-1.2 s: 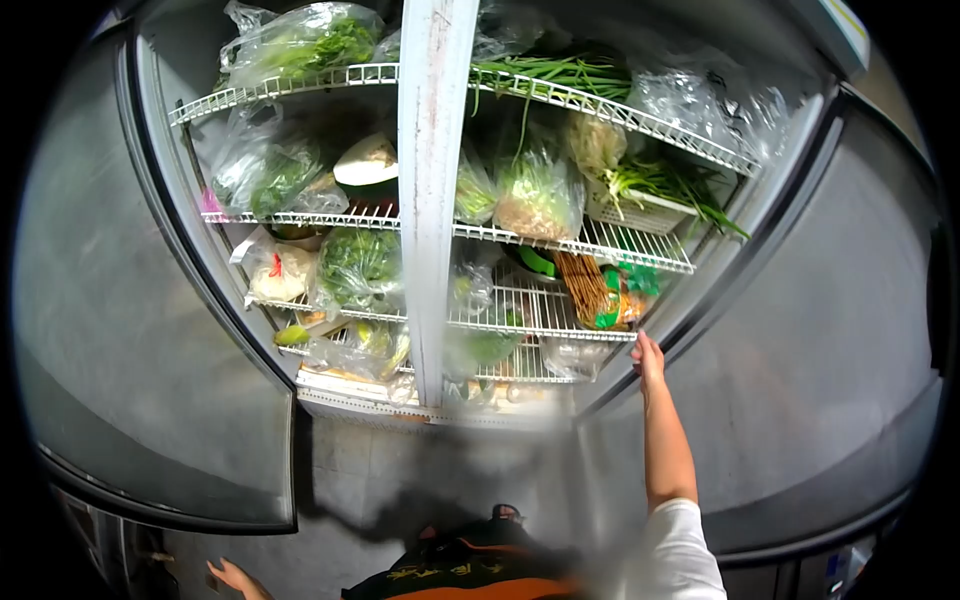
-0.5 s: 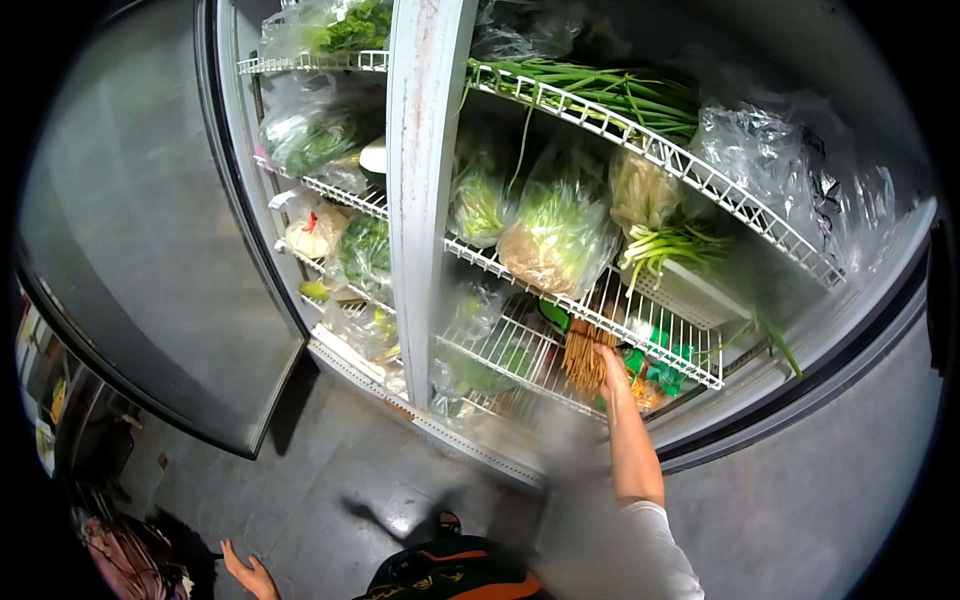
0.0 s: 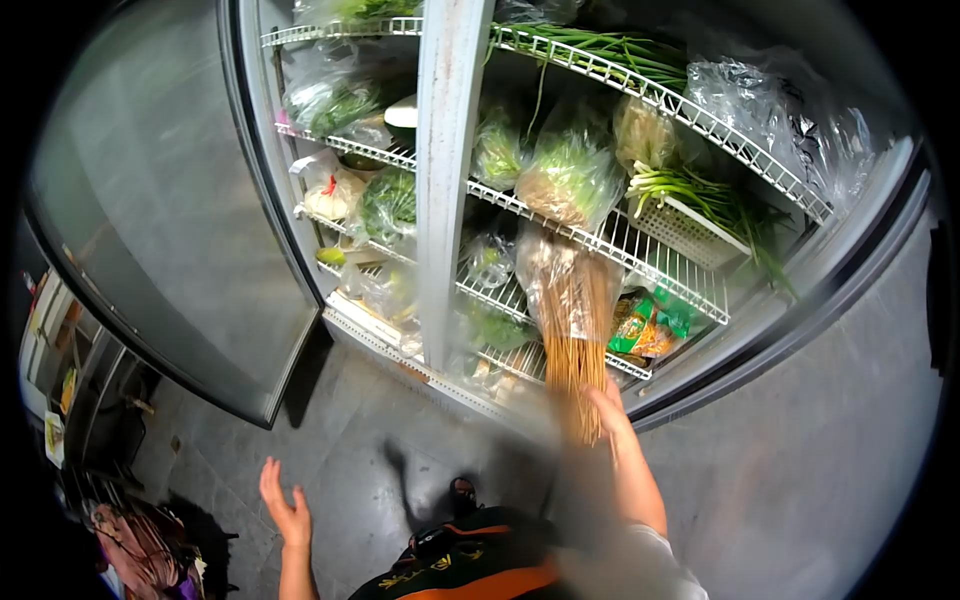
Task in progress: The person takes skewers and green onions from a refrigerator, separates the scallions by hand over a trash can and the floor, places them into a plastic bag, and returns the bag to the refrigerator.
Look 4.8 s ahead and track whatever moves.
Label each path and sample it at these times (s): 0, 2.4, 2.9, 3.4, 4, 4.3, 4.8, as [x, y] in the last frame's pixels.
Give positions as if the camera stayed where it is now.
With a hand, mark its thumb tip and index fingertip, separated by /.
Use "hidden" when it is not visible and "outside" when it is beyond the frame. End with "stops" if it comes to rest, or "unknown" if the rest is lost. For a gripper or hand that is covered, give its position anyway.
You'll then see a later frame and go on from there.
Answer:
bundle of skewers in a clear bag: [571, 322] hidden hidden [181, 449] [92, 447] [64, 376] [77, 264]
right hand: [582, 389]/[587, 365] [861, 490]/outside [851, 413]/[748, 559] [385, 338]/[338, 296] [135, 478]/[128, 464] [92, 409]/[88, 395] [83, 300]/[87, 287]

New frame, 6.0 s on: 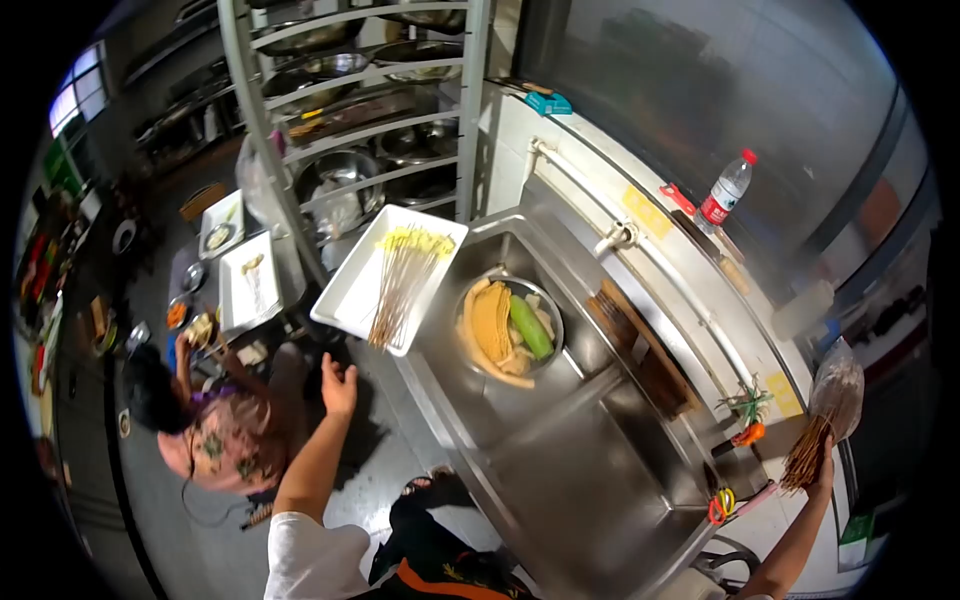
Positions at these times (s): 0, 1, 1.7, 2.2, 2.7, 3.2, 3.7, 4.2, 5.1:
white tray of yellow vegetable skewers: [390, 277] [490, 377] [837, 579] [850, 485] [854, 521] hidden hidden hidden hidden
left hand: [352, 369]/[326, 354] [355, 393]/[377, 384] [801, 539]/[798, 537] [829, 454]/[824, 460] [752, 595]/[747, 592] unknown
right hand: [832, 435]/[810, 438] [766, 556]/[785, 554] unknown

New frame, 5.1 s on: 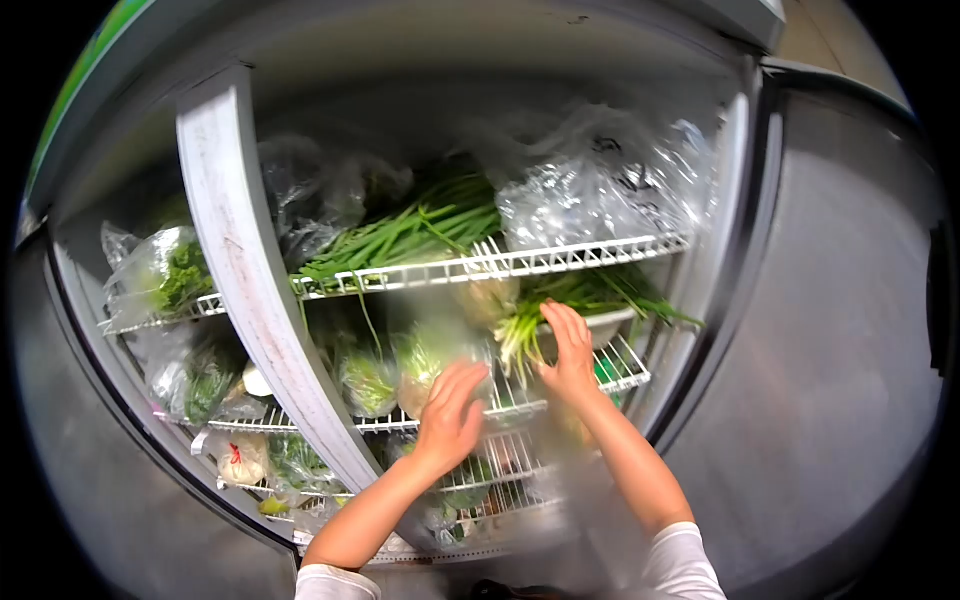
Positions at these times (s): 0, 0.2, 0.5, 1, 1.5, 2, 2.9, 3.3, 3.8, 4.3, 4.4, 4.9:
bunch of trimmed scallions: [585, 300] [585, 300] [585, 300] [585, 300] [585, 300] [578, 302] [600, 292] [600, 297] [614, 299] [618, 303] [619, 302] [643, 293]
clear bag of green onions: [487, 297] [487, 297] [487, 297] [487, 297] [487, 297] [487, 297] [487, 297] [487, 297] [487, 297] [487, 297] [487, 297] [523, 307]
crumpled clear plastic bag with black writing: [600, 183] [600, 183] [600, 183] [636, 176] [606, 182] stops
bunch of long dark green onions: [413, 232] [413, 232] [413, 232] [420, 209] [393, 223] stops
left hand: [475, 408]/[482, 378] [445, 366]/[464, 335] [375, 209]/[371, 168] [421, 184]/[429, 149] [514, 236]/[530, 217] [468, 282]/[487, 272] [524, 310]/[540, 297] [557, 305]/[561, 295] [593, 299]/[589, 296] [548, 285]/[565, 256] [539, 281]/[549, 259] [492, 309]/[480, 278]
right hand: [542, 354]/[546, 311] [544, 344]/[526, 308] [576, 300]/[562, 282] [645, 148]/[645, 146] [635, 221]/[634, 193] [513, 348]/[501, 322] [612, 273]/[612, 261] [601, 276]/[599, 261] [604, 296]/[601, 280] [599, 302]/[603, 286] [600, 302]/[606, 287] [643, 291]/[655, 282]

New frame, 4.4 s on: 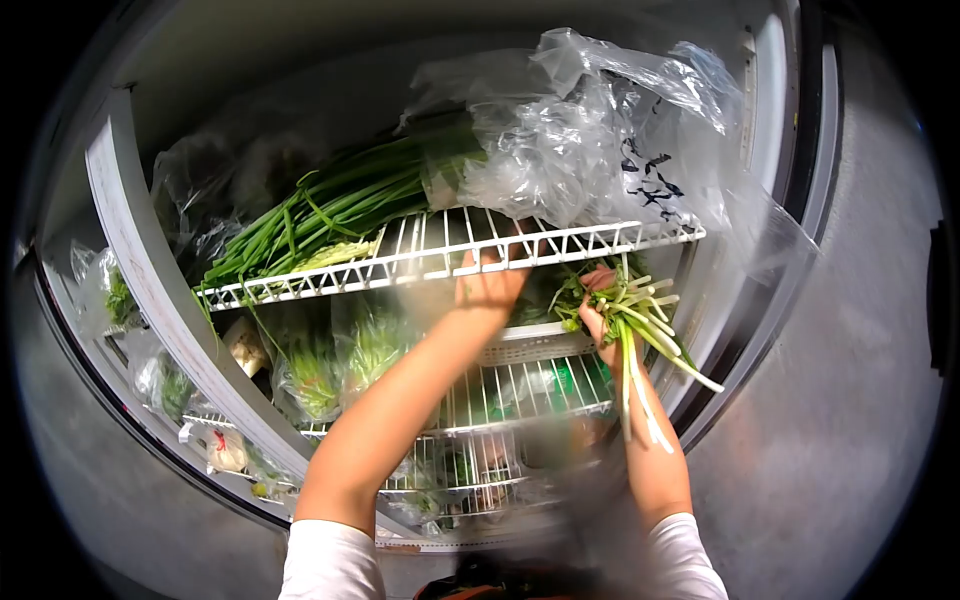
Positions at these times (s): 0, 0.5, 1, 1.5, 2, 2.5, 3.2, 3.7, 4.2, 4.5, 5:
bunch of trimmed scallions: [612, 301] [644, 298] [637, 318] [628, 346] [632, 552] hidden hidden hidden hidden hidden hidden
clear bag of green onions: [458, 297] [475, 309] [477, 320] [436, 371] [359, 562] outside hidden hidden hidden hidden hidden
steel refrigerator door: [855, 352] [855, 352] [855, 352] [855, 352] [855, 352] [855, 352] [855, 352] [855, 352] [855, 352] [855, 352] [773, 574]
left hand: [504, 272]/[518, 244] [433, 313]/[418, 273] [490, 352]/[426, 296] [459, 435]/[377, 399] unknown
right hand: [581, 304]/[591, 284] [631, 301]/[651, 289] [597, 365]/[607, 352] [591, 391]/[587, 388] [561, 583]/[579, 587] unknown

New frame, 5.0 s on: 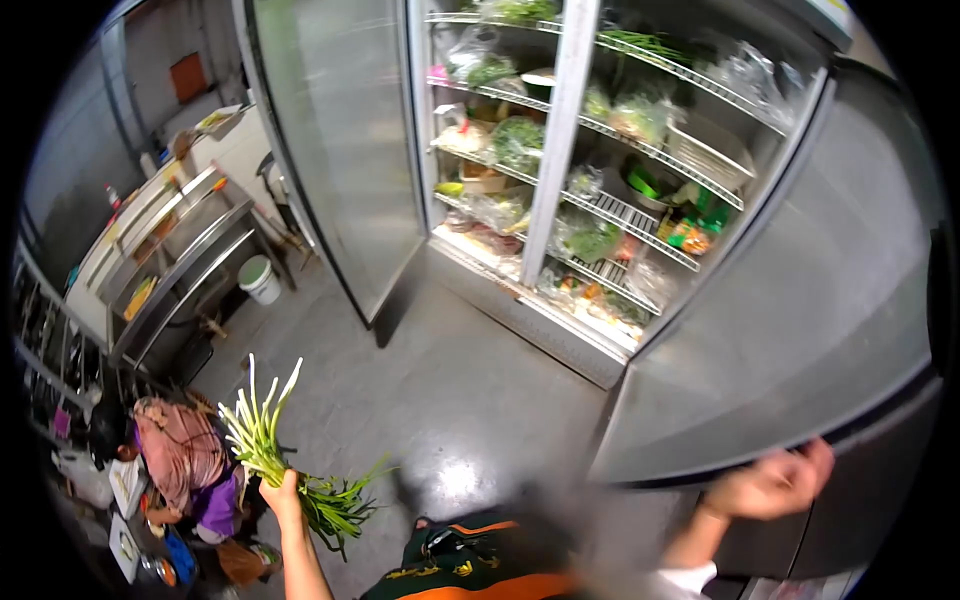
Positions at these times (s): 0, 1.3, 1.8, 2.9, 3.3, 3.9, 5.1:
bunch of trimmed scallions: [293, 480] hidden [264, 478] outside outside outside hidden
steel refrigerator door: [802, 307] [506, 73] [506, 73] hidden hidden hidden hidden
steel refrigerator door: [342, 142] hidden [361, 125] hidden hidden hidden hidden

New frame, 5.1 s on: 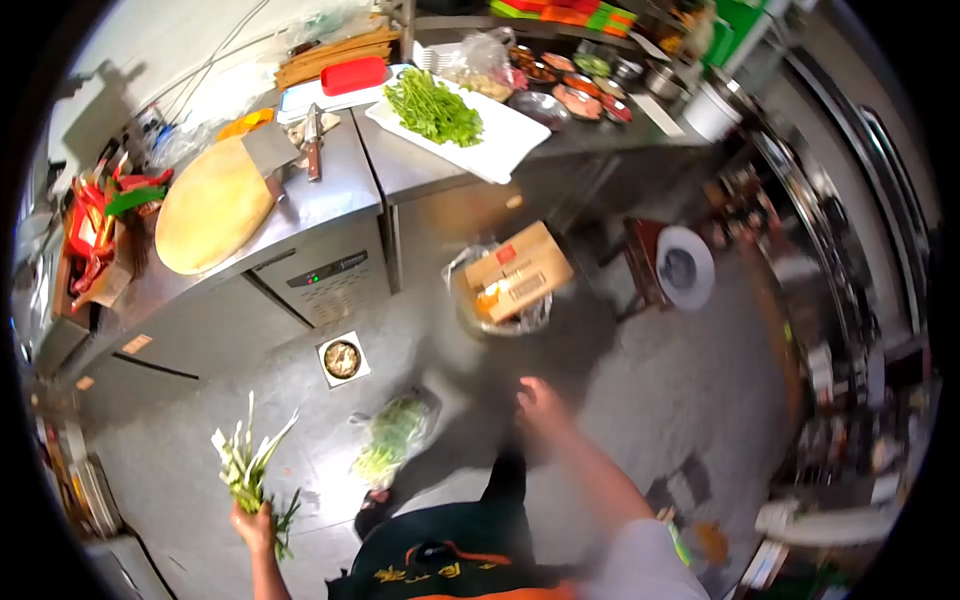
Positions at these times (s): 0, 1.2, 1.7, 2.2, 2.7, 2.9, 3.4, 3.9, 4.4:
bunch of trimmed scallions: [255, 487] [442, 389] [460, 354] [503, 319] [500, 318] [506, 314] [510, 323] [507, 323] [511, 316]
small cardboard box: [514, 273] [591, 293] [566, 297] stops
a few scallion stalks: hidden hidden hidden hidden [538, 265] [538, 268] [526, 303] stops
left hand: [266, 504]/[254, 493] [455, 393]/[450, 393] [473, 356]/[468, 356] [509, 316]/[506, 306] [500, 310]/[495, 300] [505, 310]/[504, 299] [510, 319]/[511, 309] [510, 323]/[507, 306] [512, 316]/[509, 301]
right hand: [520, 395]/[522, 381] [590, 300]/[605, 292] [506, 304]/[507, 306] [518, 267]/[508, 268] [562, 226]/[552, 222] [557, 232]/[547, 231] [523, 283]/[524, 281] [519, 295]/[521, 286] [510, 308]/[506, 297]

